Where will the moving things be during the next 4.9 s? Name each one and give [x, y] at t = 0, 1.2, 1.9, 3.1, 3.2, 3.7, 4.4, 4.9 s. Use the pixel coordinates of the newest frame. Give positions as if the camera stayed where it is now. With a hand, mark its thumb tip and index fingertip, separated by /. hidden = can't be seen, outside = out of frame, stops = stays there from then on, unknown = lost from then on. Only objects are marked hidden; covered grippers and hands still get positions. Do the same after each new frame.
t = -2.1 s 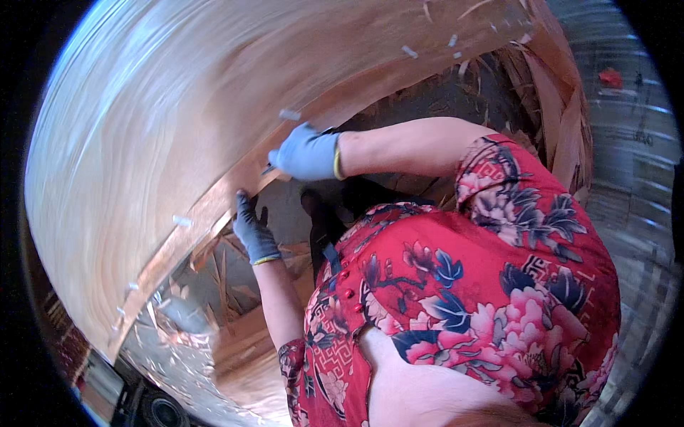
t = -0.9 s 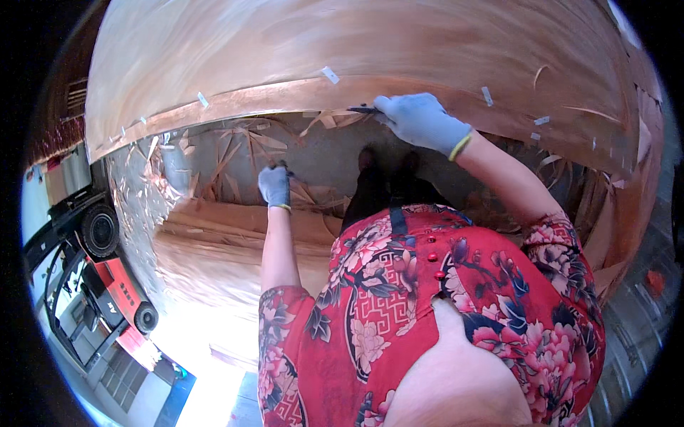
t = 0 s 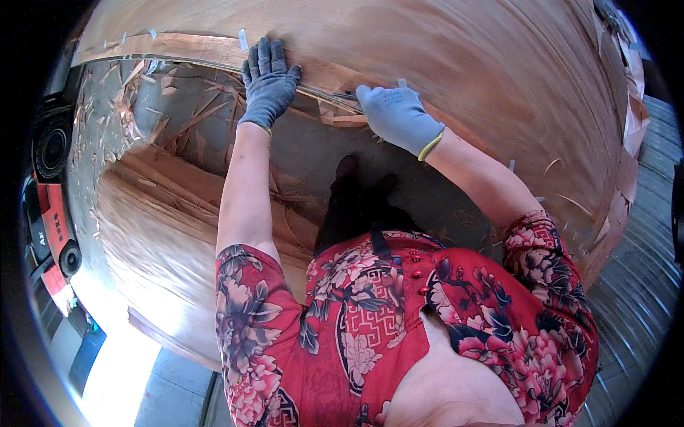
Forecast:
black utility knife: [347, 97] [428, 135] [417, 142] [386, 123] [386, 123] [381, 116] [425, 139] [426, 144]
right hand: [375, 105]/[375, 101] [445, 153]/[443, 147] [427, 156]/[428, 155] [409, 134]/[410, 130] [410, 133]/[411, 130] [404, 128]/[403, 125] [445, 153]/[446, 151] [442, 160]/[443, 156]

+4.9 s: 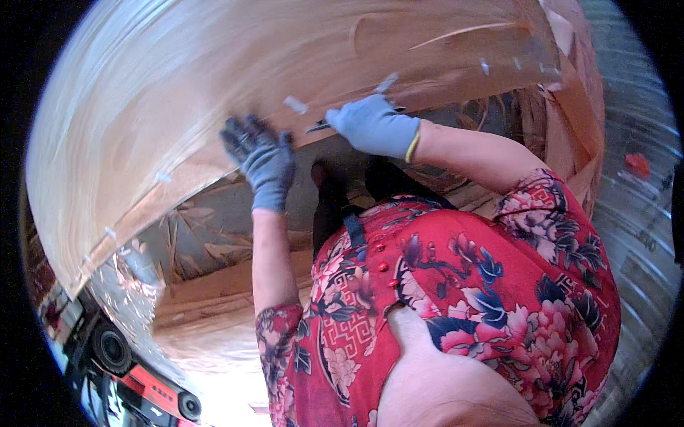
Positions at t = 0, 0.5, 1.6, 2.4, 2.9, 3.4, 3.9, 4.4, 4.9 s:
black utility knife: [321, 126] [322, 143] [263, 153] [329, 128] [335, 126] [343, 132] [309, 142] [266, 156] [266, 149]
right hand: [348, 125]/[345, 121] [349, 142]/[348, 139] [287, 142]/[282, 138] [355, 122]/[352, 118] [364, 125]/[360, 120] [369, 134]/[366, 129] [334, 142]/[331, 136] [289, 150]/[285, 140] [286, 145]/[287, 135]

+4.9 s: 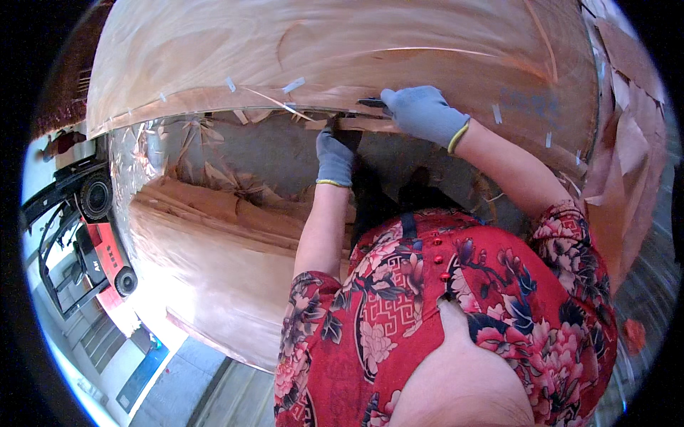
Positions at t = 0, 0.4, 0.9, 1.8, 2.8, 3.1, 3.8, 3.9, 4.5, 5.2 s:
black utility knife: [374, 102] [401, 104] [453, 114] [404, 111] [418, 113] [420, 114] [430, 122] [436, 126] [543, 175] [442, 113]
long veneer edge strip: [358, 125] [387, 122] [387, 122] [377, 118] [392, 118] [393, 119] [362, 118] [350, 118] [331, 123] [317, 179]
left hand: [330, 118]/[340, 107] [358, 139]/[365, 132] [353, 140]/[351, 135] [357, 115]/[360, 111] [373, 112]/[376, 113] [380, 112]/[381, 115] [347, 106]/[343, 106] [332, 107]/[329, 108] [299, 114]/[300, 111] [243, 149]/[250, 161]
right hand: [393, 110]/[398, 103] [413, 110]/[418, 104] [468, 124]/[470, 116] [430, 113]/[426, 101] [439, 119]/[440, 114] [441, 119]/[441, 115] [451, 130]/[451, 125] [459, 133]/[457, 128] [551, 181]/[553, 183] [445, 126]/[443, 120]

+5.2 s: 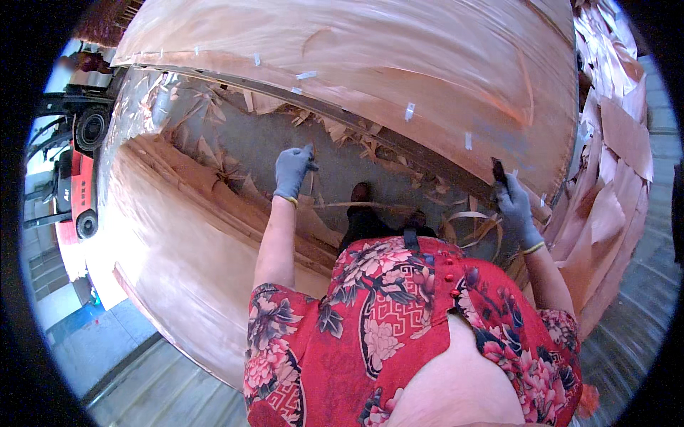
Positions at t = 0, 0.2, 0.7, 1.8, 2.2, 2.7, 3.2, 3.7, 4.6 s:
black utility knife: [499, 173] [460, 151] [429, 130] [323, 81] [325, 82] [335, 45] [465, 68] [521, 118] [505, 183]
left hand: [311, 146]/[311, 160] [315, 110]/[325, 124] [318, 97]/[323, 102] [314, 102]/[320, 108] [334, 156]/[328, 152] [320, 96]/[292, 78] [335, 92]/[306, 70] [298, 59]/[272, 43] [391, 37]/outside
right hand: [499, 184]/[498, 178] [463, 163]/[463, 159] [429, 140]/[432, 141] [325, 94]/[343, 88] [324, 94]/[344, 88] [346, 46]/[338, 36] [465, 76]/[469, 71] [526, 129]/[525, 119] [496, 189]/[494, 184]

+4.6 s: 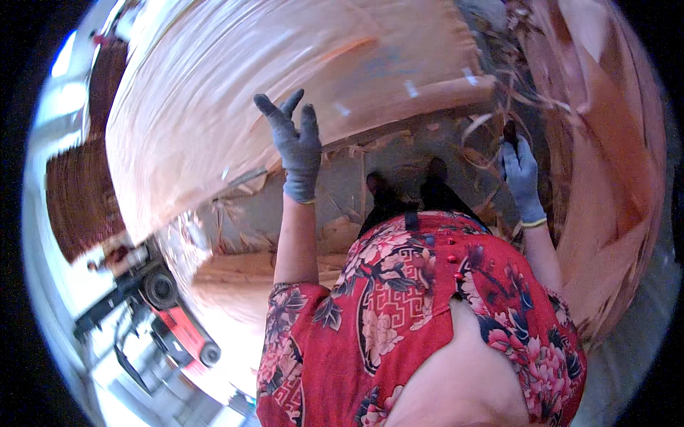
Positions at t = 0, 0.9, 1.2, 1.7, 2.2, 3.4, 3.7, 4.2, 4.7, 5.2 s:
black utility knife: [510, 133] [305, 113] [306, 116] [409, 122] [570, 109] [547, 176] [589, 126] [453, 36] [639, 104] [620, 134]
thin veneer sliver: [294, 70] [294, 70] [294, 70] [294, 70] [294, 70] [294, 70] [294, 70] [406, 42] [529, 67] [614, 114]
left hand: [307, 110]/[257, 98] [209, 203]/[198, 210] [289, 189]/[262, 175] [334, 188]/[290, 175] [544, 108]/[541, 71] [531, 94]/[530, 65] [509, 113]/[495, 77] [445, 158]/[418, 137] [358, 191]/[318, 200] [387, 196]/[341, 199]
right hand: [505, 147]/[502, 142] [321, 117]/[329, 121] [321, 119]/[328, 123] [419, 136]/[417, 127] [562, 123]/[566, 125] [545, 182]/[548, 174] [575, 125]/[578, 117] [457, 43]/[454, 34] [628, 98]/[627, 108] [608, 129]/[606, 131]

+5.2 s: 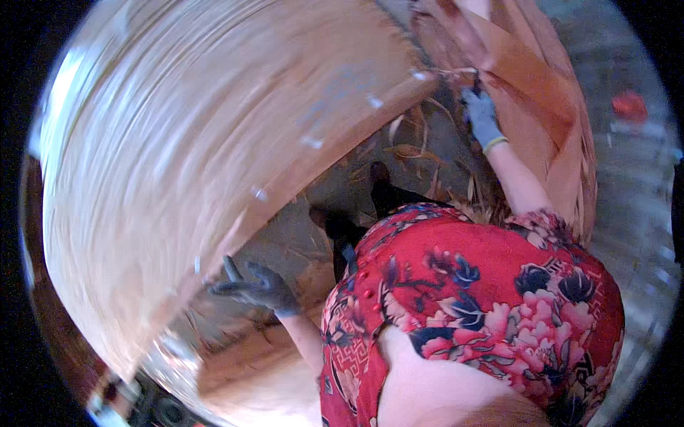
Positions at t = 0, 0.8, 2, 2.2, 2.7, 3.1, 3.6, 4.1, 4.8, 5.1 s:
black utility knife: [477, 85] [485, 80] [503, 35] outside outside outside stops
thin veneer sliver: [454, 72] [448, 72] [483, 52] [440, 12] hidden hidden hidden hidden hidden hidden
small white tape piece: hidden hidden hidden hidden hidden hidden outside outside outside [323, 17]
left hand: [255, 254]/[219, 270] [343, 137]/[308, 107] [356, 76]/[324, 69] [371, 70]/[337, 64] [363, 68]/[329, 77] [313, 17]/[285, 40] [309, 23]/[280, 49] [305, 17]/[278, 40] outside/[298, 3] [338, 7]/[328, 20]
right hand: [463, 88]/[463, 91] [469, 80]/[470, 81] [493, 43]/[492, 48] [450, 6]/[442, 3] outside outside outside outside outside [326, 5]/[324, 14]

